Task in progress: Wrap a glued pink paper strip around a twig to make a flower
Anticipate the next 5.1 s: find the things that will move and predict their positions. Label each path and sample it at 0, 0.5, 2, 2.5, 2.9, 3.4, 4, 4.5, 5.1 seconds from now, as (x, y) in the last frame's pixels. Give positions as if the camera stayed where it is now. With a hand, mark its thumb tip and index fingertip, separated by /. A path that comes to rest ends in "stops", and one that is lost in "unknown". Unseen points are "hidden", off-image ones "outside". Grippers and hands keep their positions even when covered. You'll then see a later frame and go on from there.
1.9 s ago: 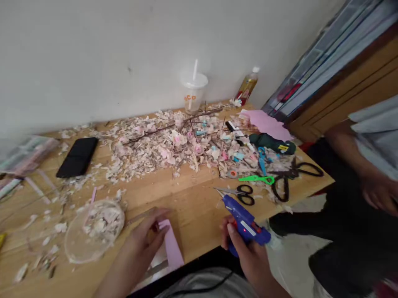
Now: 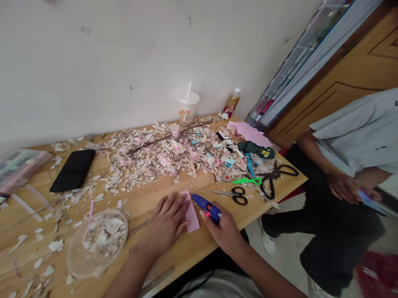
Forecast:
pink paper strip: (190, 212) (197, 214) (200, 212) stops
blue hot glue gun: (207, 208) (215, 210) (208, 205) (208, 204) (209, 209) (211, 209) (211, 212) (212, 213) (214, 218)
left hand: (187, 222)/(191, 202) (201, 236)/(200, 207) (193, 220)/(194, 197) (194, 219)/(194, 197) (194, 219)/(195, 197) (194, 220)/(195, 198) (193, 219)/(196, 201) stops
right hand: (203, 212)/(205, 214) (210, 212)/(211, 214) (208, 209)/(207, 210) (209, 210)/(207, 210) (210, 214)/(209, 214) (210, 213)/(209, 214) (212, 218)/(211, 219) (214, 220)/(213, 221) (214, 224)/(214, 225)

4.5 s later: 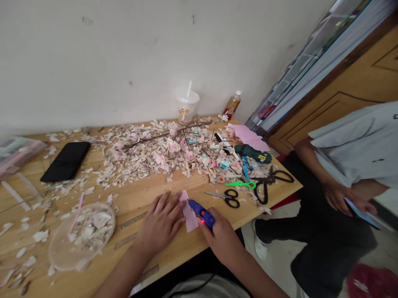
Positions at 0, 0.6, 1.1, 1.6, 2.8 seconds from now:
blue hot glue gun: (202, 214) (203, 218) (204, 223) (206, 225) (212, 238)
left hand: (182, 219)/(186, 201) (182, 218)/(186, 202) (182, 218)/(186, 204) (184, 220)/(187, 205) (187, 227)/(189, 213)
right hand: (203, 220)/(202, 221) (203, 224)/(202, 226) (203, 227)/(204, 230) (204, 231)/(205, 233) (210, 245)/(209, 244)

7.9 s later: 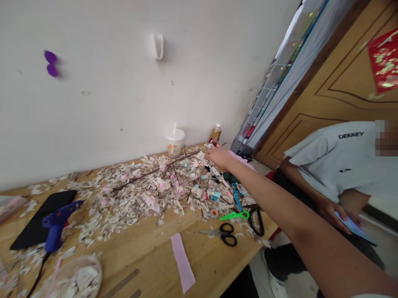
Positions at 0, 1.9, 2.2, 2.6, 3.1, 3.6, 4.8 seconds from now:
thin brown twig: hidden hidden hidden hidden outside (209, 243) (186, 226)

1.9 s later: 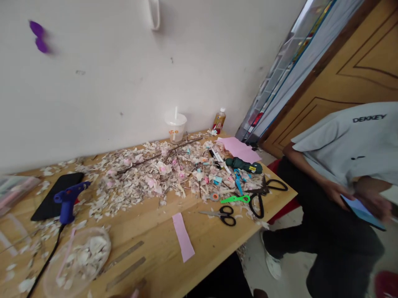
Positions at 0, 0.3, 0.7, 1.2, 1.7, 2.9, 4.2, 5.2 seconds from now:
pink paper strip: (183, 237) (183, 237) (183, 237) (185, 234) (183, 235) (185, 237) (171, 244) (147, 259)
thin brown twig: hidden hidden hidden (207, 280) (207, 221) (186, 206) (189, 233) (170, 236)

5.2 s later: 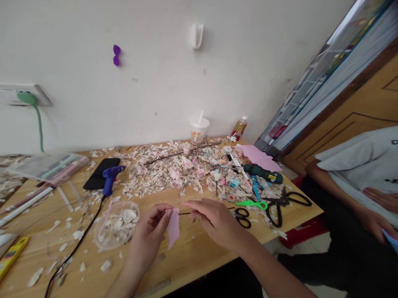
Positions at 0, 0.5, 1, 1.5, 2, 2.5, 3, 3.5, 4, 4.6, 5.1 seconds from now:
pink paper strip: (173, 228) (174, 235) (176, 242) (178, 231) (178, 250) (176, 262) (176, 261) (184, 260) (191, 258) (183, 251) (182, 264)
thin brown twig: (194, 213) (192, 214) (191, 215) (189, 217) (188, 219) (189, 217) (186, 220) (195, 223) (194, 224) (194, 224) hidden
left hand: (174, 210)/(173, 210) (176, 215)/(177, 215) (178, 216)/(177, 215) (176, 216)/(177, 212) (176, 218)/(177, 217) (180, 218)/(178, 219) (184, 222)/(180, 220) (189, 230)/(183, 226) (188, 226)/(185, 227) (190, 233)/(186, 231) (187, 227)/(185, 230)
right hand: (192, 214)/(181, 206) (191, 216)/(177, 212) (191, 216)/(177, 212) (191, 218)/(178, 216) (192, 220)/(178, 219) (191, 228)/(180, 226) (190, 225)/(186, 222) (190, 226)/(185, 226) (190, 225)/(187, 227) (194, 225)/(193, 229) (195, 231)/(192, 233)

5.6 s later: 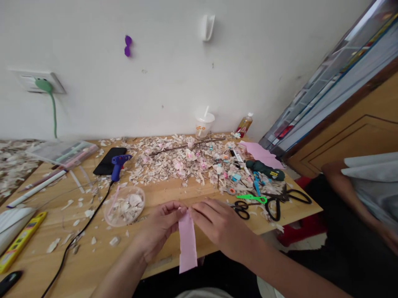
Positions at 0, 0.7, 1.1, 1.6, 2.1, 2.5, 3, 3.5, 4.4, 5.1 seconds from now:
pink paper strip: (187, 240) (184, 229) (186, 233) (187, 236) (183, 235) (184, 234) (181, 234) (183, 233) (184, 239) (181, 237)
thin brown twig: hidden (198, 212) (198, 209) (199, 212) (196, 211) (195, 211) (193, 211) (194, 212) (195, 218) (198, 221)
left hand: (190, 209)/(187, 210) (194, 213)/(188, 212) (191, 210)/(187, 212) (193, 214)/(186, 216) (192, 213)/(188, 211) (191, 212)/(188, 209) (190, 212)/(186, 211) (192, 213)/(187, 210) (191, 217)/(188, 218) (193, 219)/(188, 218)
right hand: (196, 218)/(189, 215) (194, 214)/(189, 212) (195, 210)/(190, 210) (195, 214)/(191, 214) (197, 214)/(196, 214) (197, 213)/(197, 215) (199, 213)/(195, 214) (201, 215)/(199, 218) (202, 224)/(200, 223) (204, 222)/(206, 227)

